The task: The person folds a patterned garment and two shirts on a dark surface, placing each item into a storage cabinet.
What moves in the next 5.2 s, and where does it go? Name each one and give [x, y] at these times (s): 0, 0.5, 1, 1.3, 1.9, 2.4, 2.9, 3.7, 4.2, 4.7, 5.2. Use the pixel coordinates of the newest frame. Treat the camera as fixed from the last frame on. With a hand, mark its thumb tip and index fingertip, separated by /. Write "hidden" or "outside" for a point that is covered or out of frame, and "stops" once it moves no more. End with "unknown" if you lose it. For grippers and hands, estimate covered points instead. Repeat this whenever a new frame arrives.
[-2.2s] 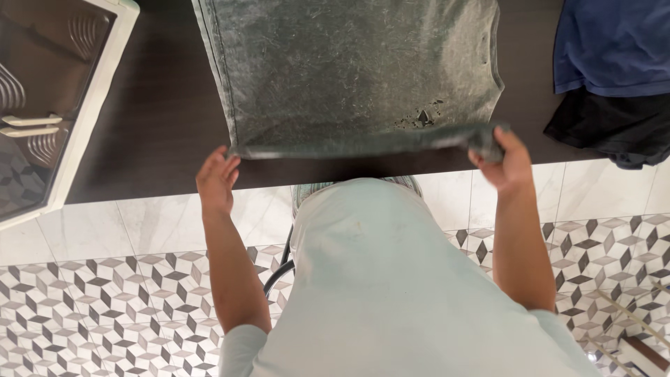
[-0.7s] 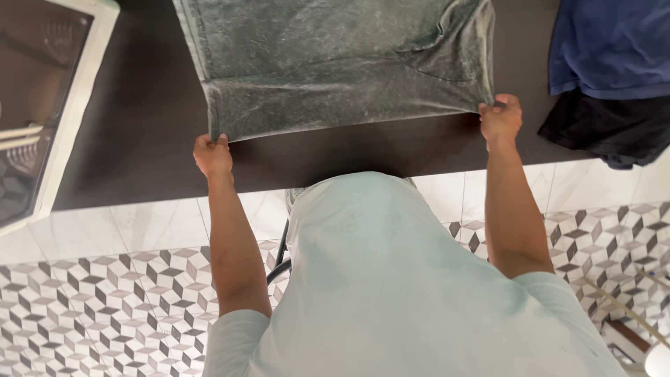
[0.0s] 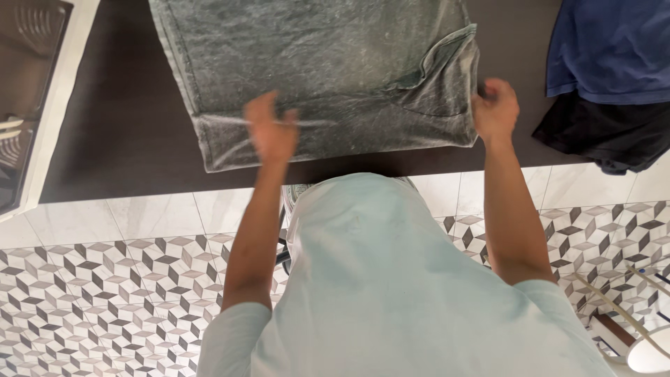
gray acid-wash T-shirt: [325, 63] [307, 61] [319, 59] [321, 60] [309, 67] [328, 41] [362, 41] [355, 40] [335, 63] [339, 84] [333, 91]
left hand: [293, 113]/[275, 94] [397, 95]/[392, 79] [379, 63]/[378, 65] [382, 77]/[382, 72] [358, 133]/[364, 123] [244, 76]/[242, 62] outside outside [207, 82]/[207, 71] [201, 103]/[199, 92] [227, 132]/[225, 115]
right hand: [475, 97]/[489, 83] [440, 62]/[453, 39] [462, 42]/[463, 34] [462, 57]/[457, 57] [445, 128]/[442, 122] [468, 3]/outside outside unknown

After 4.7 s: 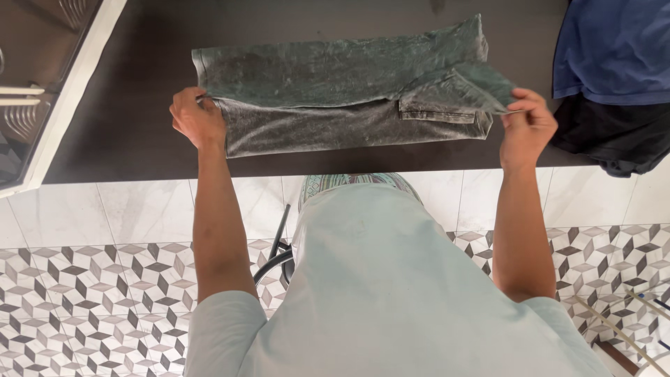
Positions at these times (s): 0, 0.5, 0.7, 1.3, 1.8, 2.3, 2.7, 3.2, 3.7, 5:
gray acid-wash T-shirt: [343, 92] [338, 99] [340, 104] [341, 117] [347, 109] [356, 86] [360, 67] [355, 104] [337, 106] [351, 81]
left hand: [208, 104]/[206, 93] [231, 133]/[231, 117] [312, 137]/[311, 119] [421, 129]/[419, 123] [382, 111]/[378, 95] [278, 160]/[261, 135] [280, 168]/[274, 148] [247, 141]/[234, 121] [225, 133]/[219, 125] [256, 86]/[251, 85]
right hand: [505, 107]/[505, 108] [475, 134]/[468, 131] [471, 138]/[462, 137] [484, 146]/[480, 139] [462, 94]/[476, 70] [404, 81]/[419, 42] [371, 63]/[360, 36] [319, 209]/[316, 186] [271, 198]/[273, 192] [311, 163]/[308, 166]

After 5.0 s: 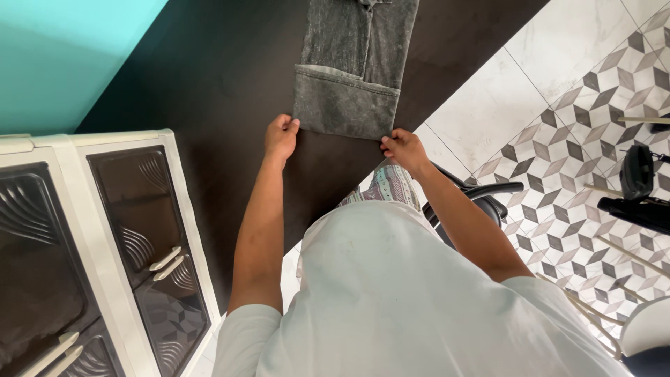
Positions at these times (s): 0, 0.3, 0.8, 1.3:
gray acid-wash T-shirt: [358, 42] [353, 52] [367, 72] [348, 61]
left hand: [297, 119]/[294, 122] [299, 135]/[294, 136] [318, 163]/[316, 152] [296, 110]/[289, 107]
right hand: [385, 139]/[385, 142] [397, 143]/[399, 139] [411, 162]/[411, 149] [401, 97]/[404, 100]

